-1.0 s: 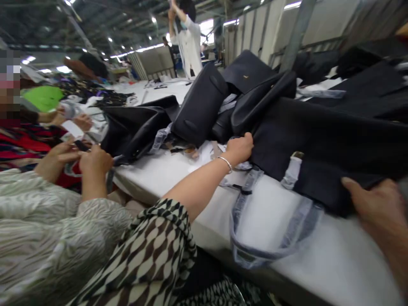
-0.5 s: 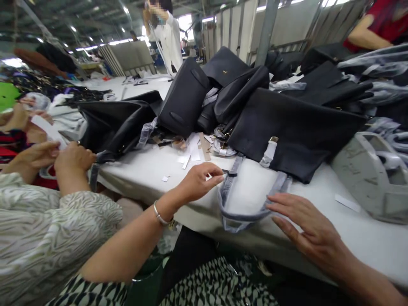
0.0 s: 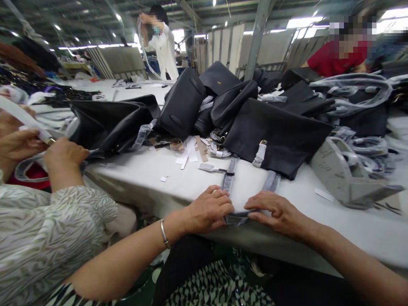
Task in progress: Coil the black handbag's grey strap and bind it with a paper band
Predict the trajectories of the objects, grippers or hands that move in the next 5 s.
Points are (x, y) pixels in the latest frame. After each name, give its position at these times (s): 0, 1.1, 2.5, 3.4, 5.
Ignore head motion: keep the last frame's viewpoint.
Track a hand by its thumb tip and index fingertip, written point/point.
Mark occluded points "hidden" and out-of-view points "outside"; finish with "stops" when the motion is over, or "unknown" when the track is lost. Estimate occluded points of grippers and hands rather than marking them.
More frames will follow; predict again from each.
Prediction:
black handbag: (275, 138) (275, 138) (275, 138) (275, 138) (272, 108)
plastic-wrapped grey handle straps: (241, 217) (253, 213) (242, 211) (259, 216) hidden
left hand: (228, 225)/(232, 212) (234, 203)/(237, 200) (232, 211)/(232, 209) (245, 218)/(246, 216) unknown
right hand: (252, 209)/(245, 206) (270, 200)/(265, 199) (253, 213)/(250, 217) (272, 221)/(269, 232) (315, 113)/(316, 115)

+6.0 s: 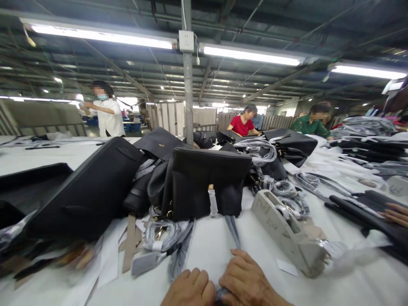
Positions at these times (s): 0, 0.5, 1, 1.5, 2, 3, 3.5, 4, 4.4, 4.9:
plastic-wrapped grey handle straps: (219, 292) (215, 290) outside (232, 305) (232, 291) outside outside outside outside outside
coiled grey strap: (161, 234) (161, 234) (161, 234) (161, 234) (161, 234) (174, 215) (219, 271) (225, 284) (228, 281) (230, 286)
right hand: (221, 297)/(221, 291) (223, 293)/(220, 284) (233, 300)/(239, 302) (249, 246)/(242, 218) (190, 210)/(191, 204) (180, 239)/(180, 232) (234, 291)/(234, 303) (244, 302)/(225, 305) (269, 202)/(258, 186) outside/(232, 296)

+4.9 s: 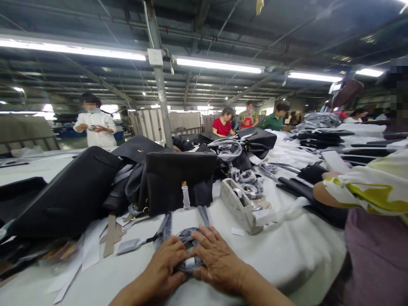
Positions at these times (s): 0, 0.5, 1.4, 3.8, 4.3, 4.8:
paper band: hidden hidden hidden (109, 228) (126, 227) (169, 213)
left hand: (190, 271)/(195, 262) (193, 279)/(197, 259) (190, 277)/(192, 265) unknown
right hand: (194, 275)/(191, 254) (199, 270)/(191, 257) (197, 275)/(195, 260) (106, 228)/(118, 222) (113, 215)/(117, 219) (165, 203)/(172, 208)

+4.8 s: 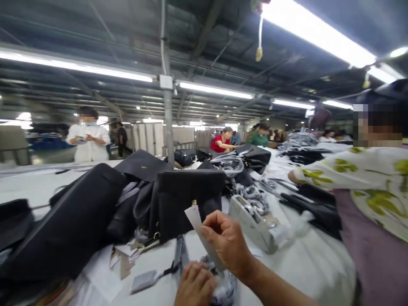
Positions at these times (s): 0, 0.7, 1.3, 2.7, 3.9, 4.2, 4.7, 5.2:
plastic-wrapped grey handle straps: (220, 299) outside outside outside (210, 260) (213, 270) (216, 290) (214, 305)
coiled grey strap: (218, 281) (213, 276) (213, 276) (213, 276) (209, 250) (209, 256) (211, 270) (209, 275)
paper band: (204, 236) outside outside outside outside outside outside outside
tan paper strip: hidden outside outside (96, 295) stops
left hand: (216, 287)/(221, 281) outside outside/(247, 302) (175, 251)/(177, 248) (208, 278)/(205, 264) (208, 288)/(206, 247) outside/(211, 294) outside/(212, 296)
right hand: (199, 226)/(204, 231) outside outside (219, 295)/outside (212, 276)/(214, 282) (212, 281)/(210, 280) (228, 285)/(228, 293) (213, 284)/(209, 289)

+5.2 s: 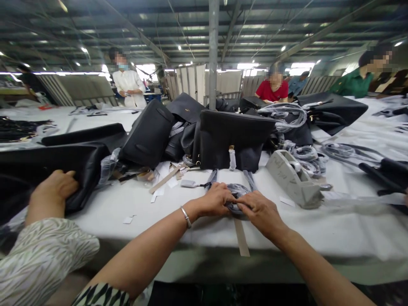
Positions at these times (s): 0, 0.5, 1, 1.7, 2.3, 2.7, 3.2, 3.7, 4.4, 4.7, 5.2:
plastic-wrapped grey handle straps: (237, 213) (236, 211) (240, 207) (234, 196) (241, 212) (236, 210) (234, 214) (234, 213) (241, 216) (242, 216) (235, 216)
coiled grey strap: (237, 197) (235, 195) (238, 195) (234, 188) (240, 200) (237, 196) (236, 198) (235, 199) (239, 200) (240, 201) (237, 199)
paper band: (240, 235) (240, 235) (234, 227) (233, 210) (240, 231) (237, 227) (237, 228) (237, 225) (240, 221) (241, 223) (243, 215)
left hand: (232, 213)/(236, 209) (230, 214)/(233, 209) (230, 214)/(235, 206) (228, 206)/(226, 202) (230, 212)/(229, 213) (228, 212)/(233, 211) (235, 220)/(236, 205) (234, 220)/(236, 207) (234, 217)/(237, 209) (234, 218)/(238, 204) (234, 219)/(237, 209)
right hand: (239, 203)/(235, 204) (242, 197)/(241, 201) (241, 236)/(234, 224) (252, 220)/(236, 207) (248, 229)/(239, 227) (244, 214)/(237, 204) (239, 211)/(236, 214) (238, 204)/(238, 205) (242, 243)/(237, 233) (242, 239)/(236, 233) (242, 222)/(239, 223)

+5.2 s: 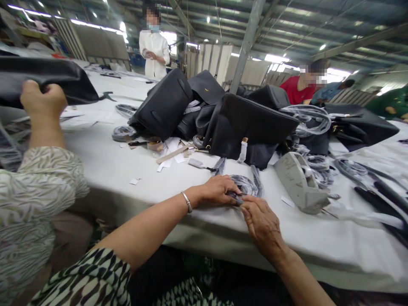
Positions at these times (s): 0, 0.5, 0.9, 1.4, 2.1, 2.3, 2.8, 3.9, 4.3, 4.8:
paper band: (242, 204) (241, 196) (240, 197) (241, 197) (240, 194) (241, 195) (241, 195) stops
left hand: (236, 204)/(241, 196) (237, 198)/(236, 195) (237, 194)/(235, 194) (241, 200)/(242, 193) (240, 199)/(239, 197) (240, 201)/(239, 199) (241, 201)/(241, 198) (240, 200)/(237, 196) (239, 201)/(238, 197) (238, 200)/(233, 194)
right hand: (246, 208)/(242, 207) (241, 187)/(241, 189) (241, 188)/(241, 183) (242, 188)/(244, 188) (241, 183)/(242, 185) (242, 183)/(242, 185) (242, 184)/(243, 187) (239, 184)/(240, 189) (240, 184)/(238, 188) (242, 189)/(237, 190)

